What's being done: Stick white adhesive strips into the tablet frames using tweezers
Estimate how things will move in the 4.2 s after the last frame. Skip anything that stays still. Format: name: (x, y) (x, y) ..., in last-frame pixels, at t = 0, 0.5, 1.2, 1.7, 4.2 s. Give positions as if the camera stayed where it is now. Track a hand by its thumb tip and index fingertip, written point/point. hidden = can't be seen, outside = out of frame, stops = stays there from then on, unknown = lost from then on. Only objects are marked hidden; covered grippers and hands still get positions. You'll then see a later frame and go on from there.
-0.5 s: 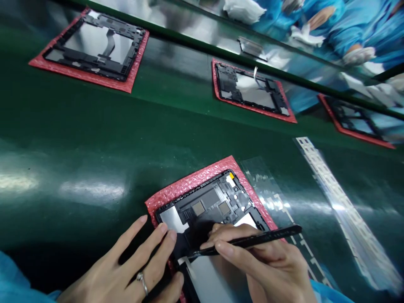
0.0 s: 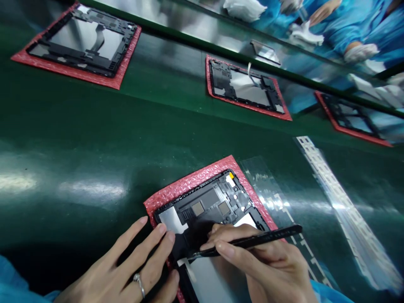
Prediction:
black tweezers: (247, 242) (250, 243) (250, 243) (254, 246) hidden
white L-shaped adhesive strip: (186, 265) (185, 265) (185, 263) (186, 262) (166, 234)
left hand: (160, 285)/(180, 271) (161, 285)/(184, 266) (165, 290)/(184, 264) (170, 287)/(189, 259) unknown

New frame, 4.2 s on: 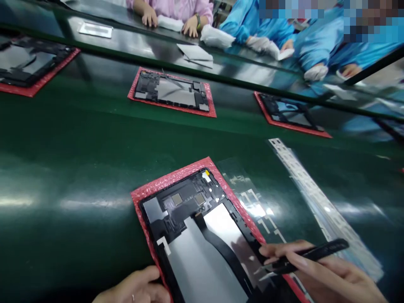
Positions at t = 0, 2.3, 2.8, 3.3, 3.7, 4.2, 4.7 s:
black tweezers: hidden hidden (351, 241) (300, 188) (297, 184) (340, 194) hidden
tablet frame on red bubble wrap: (174, 92) hidden hidden (184, 219) (196, 233) stops
white L-shaped adhesive strip: hidden hidden hidden (258, 194) (254, 191) (275, 202) hidden

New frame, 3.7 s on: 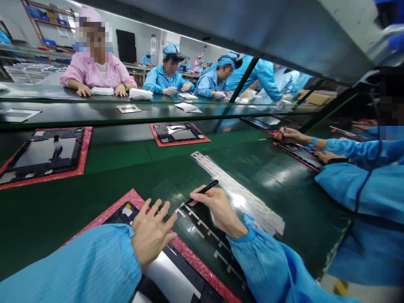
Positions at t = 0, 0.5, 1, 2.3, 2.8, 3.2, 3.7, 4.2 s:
black tweezers: (201, 193) (208, 195) hidden (103, 280) (103, 280) (105, 278) (109, 277) (118, 263)
white L-shaped adhesive strip: (180, 211) (182, 218) hidden outside outside outside outside outside
left hand: (175, 233)/(175, 214) (175, 234)/(173, 215) outside/(78, 280) outside outside outside outside outside
right hand: (192, 188)/(190, 194) (196, 194)/(198, 201) unknown

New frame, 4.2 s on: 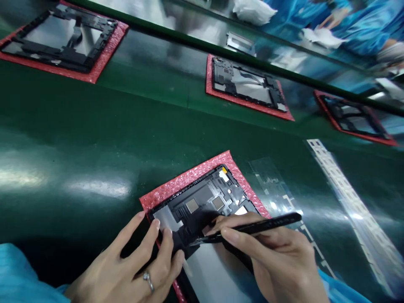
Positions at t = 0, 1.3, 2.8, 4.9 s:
black tweezers: (249, 229) (251, 253) (341, 137) hidden
tablet frame on red bubble wrap: (213, 240) (213, 240) hidden (237, 210)
tablet frame on red bubble wrap: (248, 86) (248, 86) (248, 86) (225, 206)
left hand: (169, 294)/(185, 255) (172, 302)/(180, 251) unknown
right hand: (222, 231)/(222, 230) (219, 250)/(217, 250) (295, 140)/(284, 160) (245, 245)/(233, 253)

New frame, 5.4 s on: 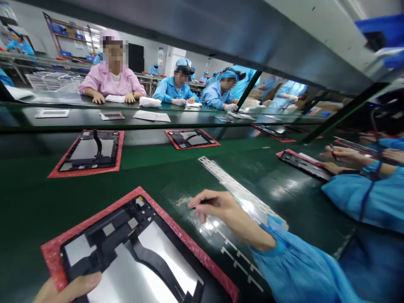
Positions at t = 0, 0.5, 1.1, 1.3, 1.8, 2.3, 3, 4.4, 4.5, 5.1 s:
black tweezers: (205, 202) (203, 198) (214, 190) (212, 191) (233, 194) (168, 257) (136, 252) stops
tablet frame on red bubble wrap: (150, 247) (146, 259) (162, 273) stops
white L-shaped adhesive strip: hidden hidden (194, 206) (194, 206) (202, 214) outside outside outside stops
right hand: (197, 202)/(196, 209) (195, 196)/(198, 201) (209, 184)/(207, 188) (207, 185)/(206, 190) (223, 192)/(225, 196) (154, 261)/(158, 265) (131, 256)/(128, 257) stops

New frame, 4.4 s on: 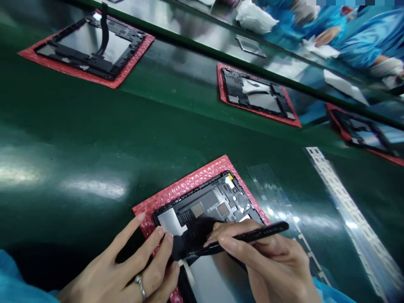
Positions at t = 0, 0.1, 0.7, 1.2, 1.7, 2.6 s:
black tweezers: (239, 240) (239, 240) (239, 239) (266, 239) (262, 265) (254, 260)
left hand: (158, 275)/(181, 264) (158, 276)/(181, 264) (158, 275)/(182, 264) (163, 284)/(186, 262) outside/(186, 260) outside/(182, 257)
right hand: (224, 237)/(225, 243) (224, 237)/(225, 241) (224, 237)/(224, 238) (251, 232)/(249, 232) (242, 259)/(244, 260) (235, 257)/(236, 256)

